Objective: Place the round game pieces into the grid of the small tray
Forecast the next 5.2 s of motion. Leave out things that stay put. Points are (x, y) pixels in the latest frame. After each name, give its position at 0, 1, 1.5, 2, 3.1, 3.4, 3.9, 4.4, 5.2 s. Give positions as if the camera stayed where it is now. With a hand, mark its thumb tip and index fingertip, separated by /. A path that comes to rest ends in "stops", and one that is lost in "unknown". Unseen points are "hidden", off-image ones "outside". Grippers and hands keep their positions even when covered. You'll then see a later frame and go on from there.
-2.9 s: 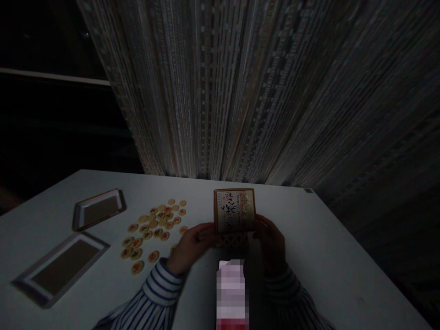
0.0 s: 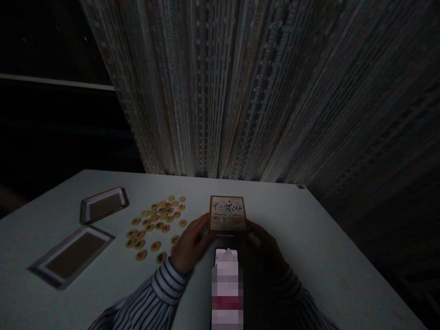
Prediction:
left hand: (213, 234)/(213, 215) (216, 237)/(218, 224) (216, 237)/(218, 225) unknown
right hand: (244, 235)/(243, 220) (242, 236)/(237, 225) (242, 237)/(238, 225) (241, 238)/(237, 226) (241, 239)/(236, 231) (240, 241)/(238, 231) (242, 237)/(239, 233) (241, 238)/(238, 234) (235, 224)/(231, 211)

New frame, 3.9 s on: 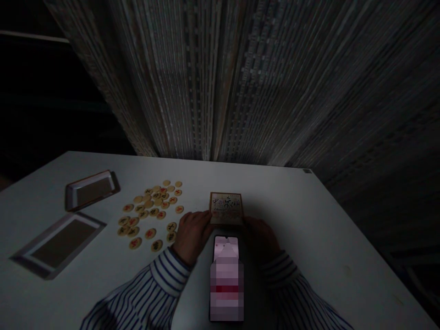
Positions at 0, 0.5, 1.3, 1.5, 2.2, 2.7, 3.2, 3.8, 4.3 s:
left hand: (213, 226)/(214, 216) (213, 226)/(213, 215) (224, 210)/(223, 195) (224, 210)/(223, 196) (224, 210)/(223, 195) (211, 202)/(214, 202) (212, 206)/(213, 208) (217, 204)/(214, 201) (216, 200)/(214, 199)
right hand: (243, 225)/(239, 219) (242, 225)/(238, 221) (235, 210)/(232, 196) (235, 211)/(232, 197) (234, 210)/(232, 196) (241, 206)/(238, 200) (240, 209)/(236, 206) stops

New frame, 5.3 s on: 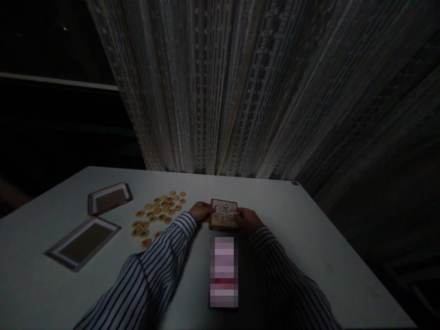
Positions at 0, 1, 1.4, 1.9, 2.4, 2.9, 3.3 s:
brown Chinese chess box with printed lid: (224, 214) (222, 209) (223, 207) (227, 206) (239, 205) (256, 206) (268, 208)
left hand: (217, 207)/(215, 210) (213, 205)/(214, 205) (215, 201)/(215, 203) (217, 202)/(217, 202) (229, 202)/(226, 202) (245, 202)/(242, 203) (258, 205)/(257, 205)
right hand: (236, 215)/(234, 212) (233, 207)/(233, 205) (235, 205)/(235, 202) (239, 204)/(239, 202) (250, 202)/(253, 201) (267, 204)/(268, 203) (280, 208)/(279, 205)

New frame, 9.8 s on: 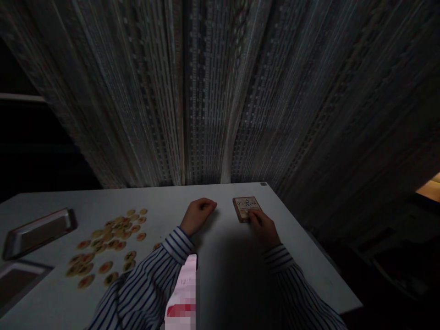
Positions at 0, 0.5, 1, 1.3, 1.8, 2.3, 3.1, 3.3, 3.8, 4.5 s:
white square box tray with brown bottom: (15, 286) (15, 286) (15, 286) (15, 286) (15, 286) (15, 286) (15, 286) (15, 286) (15, 286) outside
left hand: (216, 204)/(216, 208) (171, 242)/(174, 243) (159, 274)/(166, 270) (158, 275)/(165, 271) (153, 282)/(159, 271) (99, 298)/(107, 288) outside/(12, 319) outside outside outside
right hand: (250, 214)/(246, 212) (215, 235)/(211, 232) (193, 266)/(189, 252) (192, 267)/(188, 254) (194, 256)/(190, 249) (177, 247)/(179, 241) (107, 259)/(108, 259) (93, 262)/(94, 262) (60, 266)/(63, 267) (34, 271)/(42, 273)

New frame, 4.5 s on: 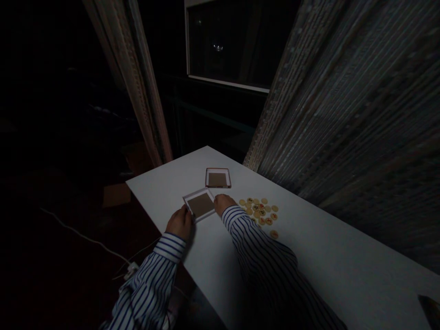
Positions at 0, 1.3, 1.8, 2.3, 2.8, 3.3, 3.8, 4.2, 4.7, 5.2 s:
white square box tray with brown bottom: (201, 205) (209, 198) (234, 206) (270, 216) (303, 226) (328, 241) (351, 255) (353, 261) (345, 263) (340, 265)
left hand: (189, 211)/(191, 206) (192, 208)/(187, 198) (216, 210)/(211, 201) (252, 224)/(245, 207) (288, 241)/(274, 213) (301, 254)/(295, 227) (318, 263)/(313, 237) (326, 269)/(325, 248) (321, 269)/(321, 253) (312, 268)/(312, 254)
right hand: (216, 201)/(214, 204) (227, 208)/(225, 201) (253, 226)/(252, 209) (291, 240)/(289, 219) (328, 257)/(317, 230) (349, 286)/(350, 248) (373, 302)/(372, 271) (373, 303)/(374, 283) (365, 302)/(365, 282) (360, 301)/(354, 279)

